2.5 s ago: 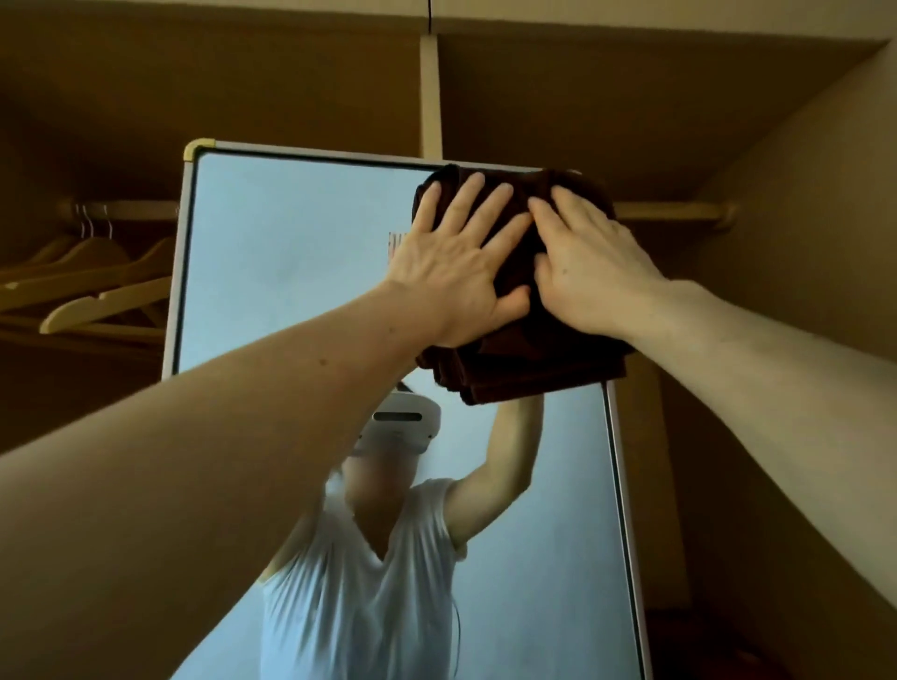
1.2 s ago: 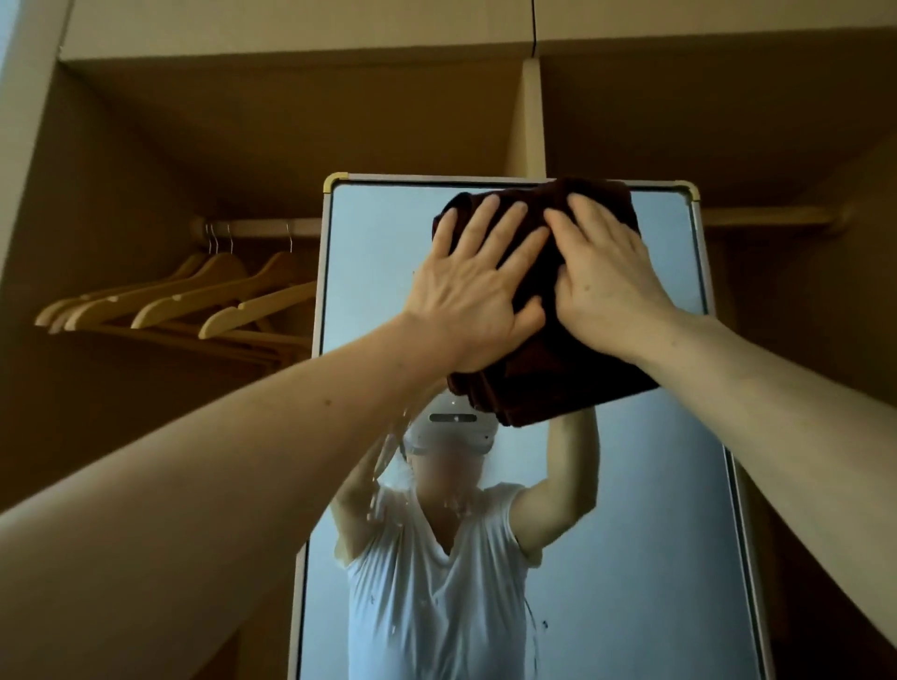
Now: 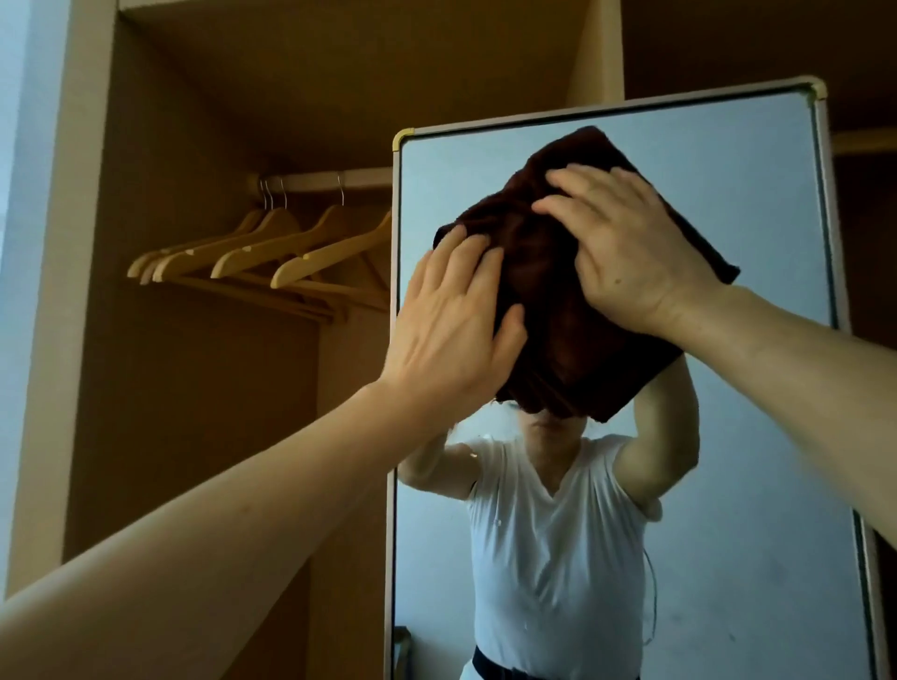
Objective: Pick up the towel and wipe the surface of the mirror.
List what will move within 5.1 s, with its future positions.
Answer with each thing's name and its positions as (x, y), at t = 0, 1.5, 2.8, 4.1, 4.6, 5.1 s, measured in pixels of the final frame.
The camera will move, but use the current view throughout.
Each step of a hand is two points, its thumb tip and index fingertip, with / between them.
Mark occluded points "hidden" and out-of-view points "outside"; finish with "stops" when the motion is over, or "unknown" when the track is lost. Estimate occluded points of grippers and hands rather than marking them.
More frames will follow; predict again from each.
dark brown towel: (575, 278) (497, 257) (540, 406) (639, 385) (675, 435) (615, 516)
left hand: (520, 303)/(498, 245) (424, 423)/(401, 385) (423, 422)/(401, 392) (415, 429)/(396, 406) stops
right hand: (583, 238)/(542, 200) (452, 243)/(421, 189) (499, 418)/(482, 347) (579, 409)/(585, 320) (625, 473)/(601, 382) (568, 564)/(549, 460)

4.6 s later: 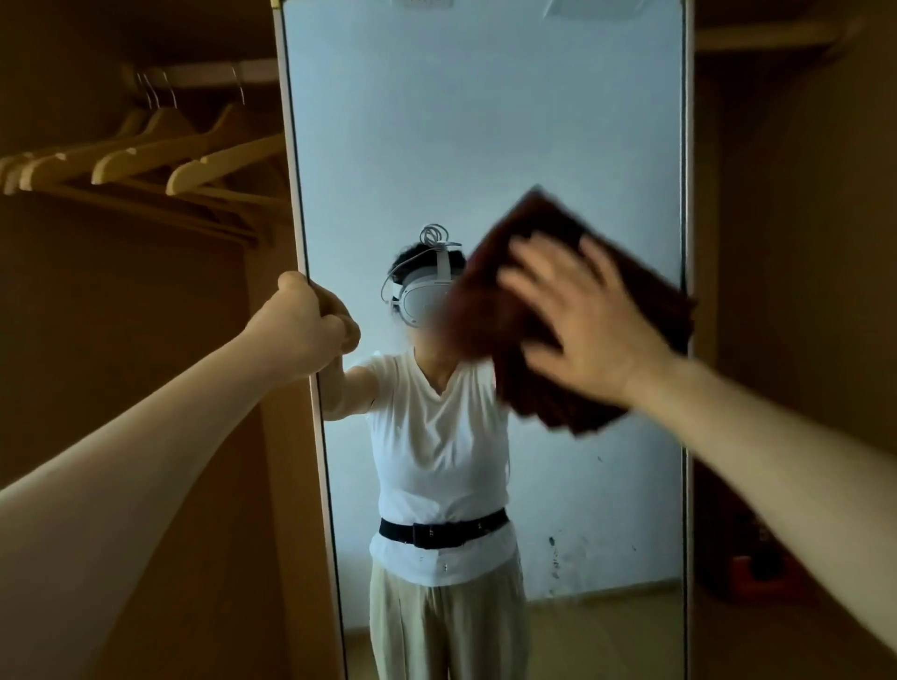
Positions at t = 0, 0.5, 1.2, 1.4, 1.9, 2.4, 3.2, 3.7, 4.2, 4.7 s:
dark brown towel: (563, 311) (516, 383) (452, 264) (453, 342) (462, 260) (447, 259) (440, 348) (448, 475) (439, 247) (463, 481)
left hand: (334, 323)/(315, 303) (335, 324)/(316, 302) (343, 328)/(320, 316) (334, 323)/(316, 307) (332, 324)/(322, 319) (304, 389)/(328, 371) (324, 412)/(322, 394) (306, 447)/(328, 414) stops
right hand: (523, 346)/(505, 271) (479, 426)/(461, 343) (418, 291)/(387, 213) (410, 377)/(390, 305) (438, 289)/(366, 236) (423, 282)/(364, 214) (424, 374)/(343, 342) (432, 525)/(362, 484) (405, 280)/(346, 211) (450, 516)/(377, 492)

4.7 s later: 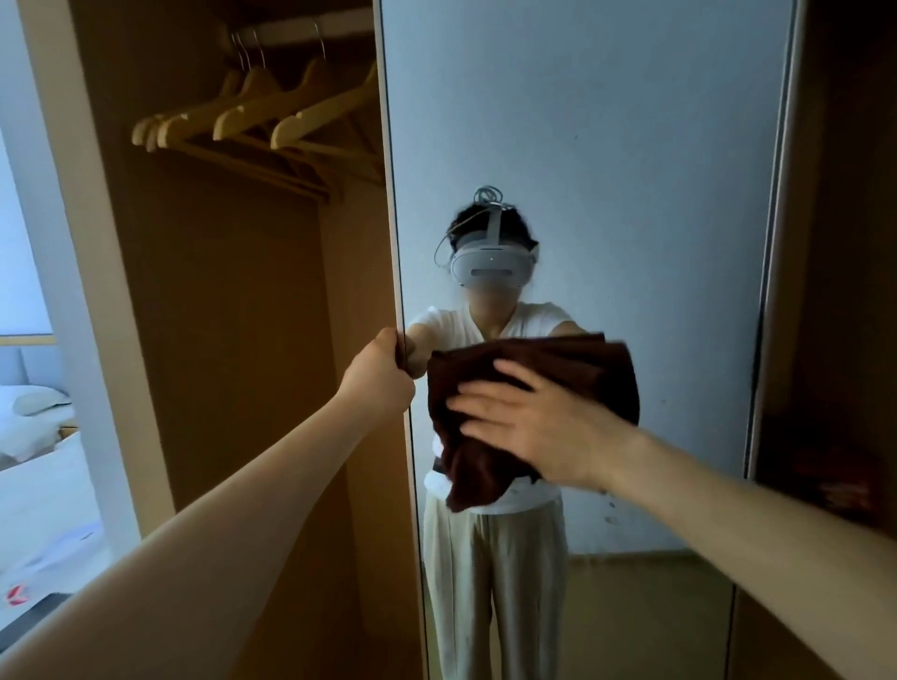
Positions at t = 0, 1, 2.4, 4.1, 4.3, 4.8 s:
dark brown towel: (530, 412) (613, 204) (721, 302) (558, 458) (505, 492) (419, 550)
left hand: (391, 377)/(408, 350) (389, 379)/(405, 346) (389, 387)/(408, 354) (542, 342)/(518, 385) (546, 400)/(501, 426) (362, 340)/(384, 365)
right hand: (516, 442)/(453, 416) (592, 219)/(523, 176) (666, 345)/(653, 286) (567, 355)/(523, 361) (486, 403)/(467, 427) (448, 483)/(452, 530)

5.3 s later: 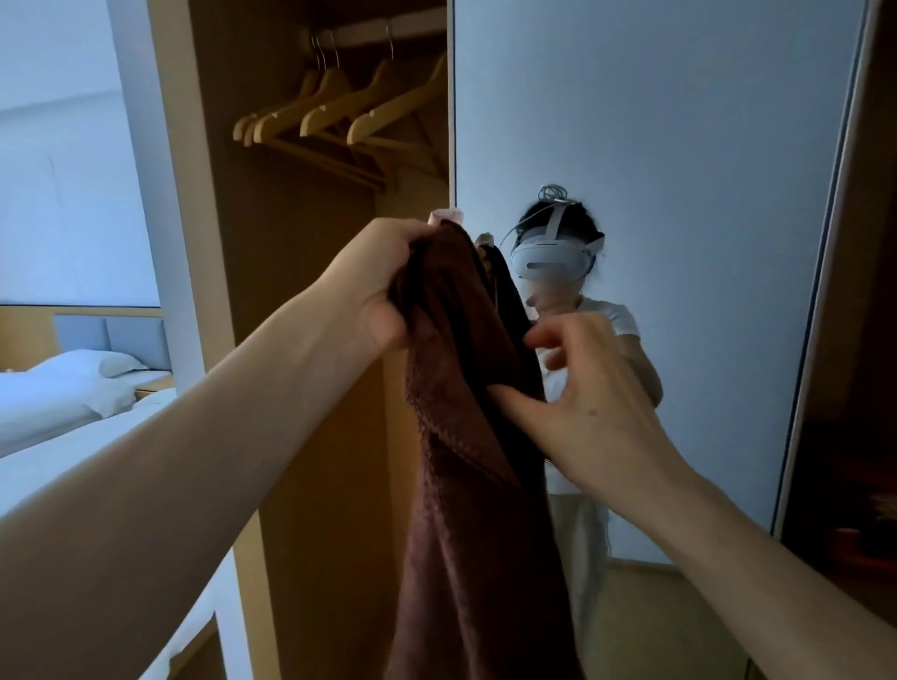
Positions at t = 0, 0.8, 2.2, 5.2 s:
dark brown towel: (476, 470) (574, 405) (623, 345) (683, 276)
left hand: (448, 234)/(468, 253) (495, 237)/(503, 253) (656, 181)/(635, 229) (441, 294)/(459, 337)
right hand: (482, 392)/(521, 345) (590, 201)/(586, 251) (679, 212)/(671, 203) (610, 225)/(587, 188)

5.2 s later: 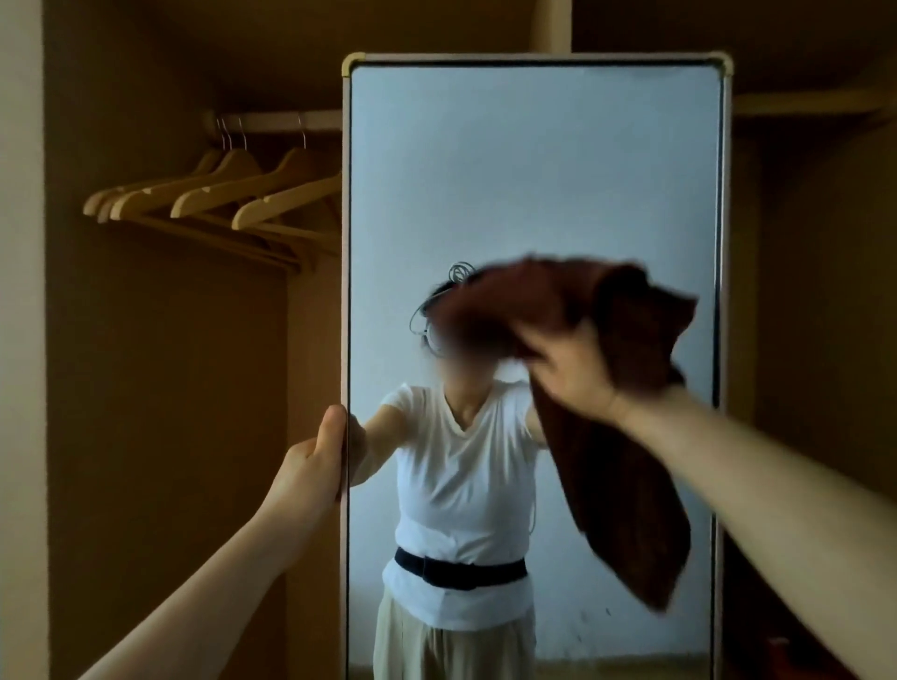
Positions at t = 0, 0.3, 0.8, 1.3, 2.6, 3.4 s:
dark brown towel: (596, 393) (642, 300) (673, 425) (679, 529) (645, 463) (583, 479)
left hand: (332, 405)/(357, 452) (329, 405)/(357, 455) (335, 404)/(356, 459) (331, 402)/(348, 452) (328, 403)/(337, 441) (330, 403)/(331, 434)
right hand: (519, 333)/(492, 294) (583, 246)/(586, 185) (623, 359)/(611, 306) (630, 467)/(632, 416) (595, 446)/(551, 401) (526, 435)/(505, 429)

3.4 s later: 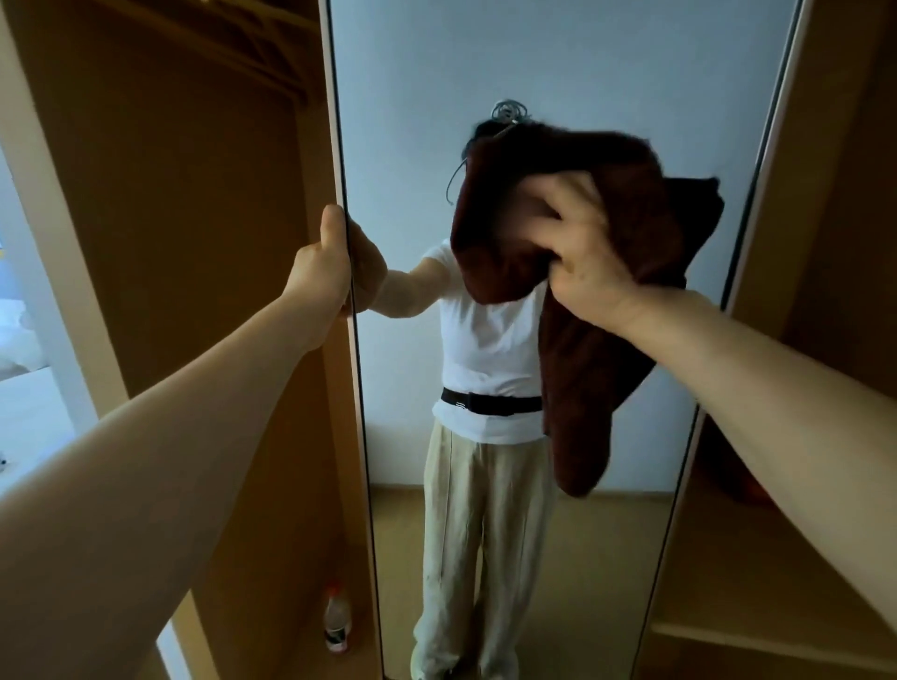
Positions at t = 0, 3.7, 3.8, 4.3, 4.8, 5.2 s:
dark brown towel: (582, 273) hidden hidden hidden (627, 302) (566, 550)
left hand: (328, 206)/(338, 250) (358, 452)/(373, 412) (357, 453)/(372, 419) (360, 450)/(370, 412) (355, 452)/(371, 416) (357, 448)/(365, 418)

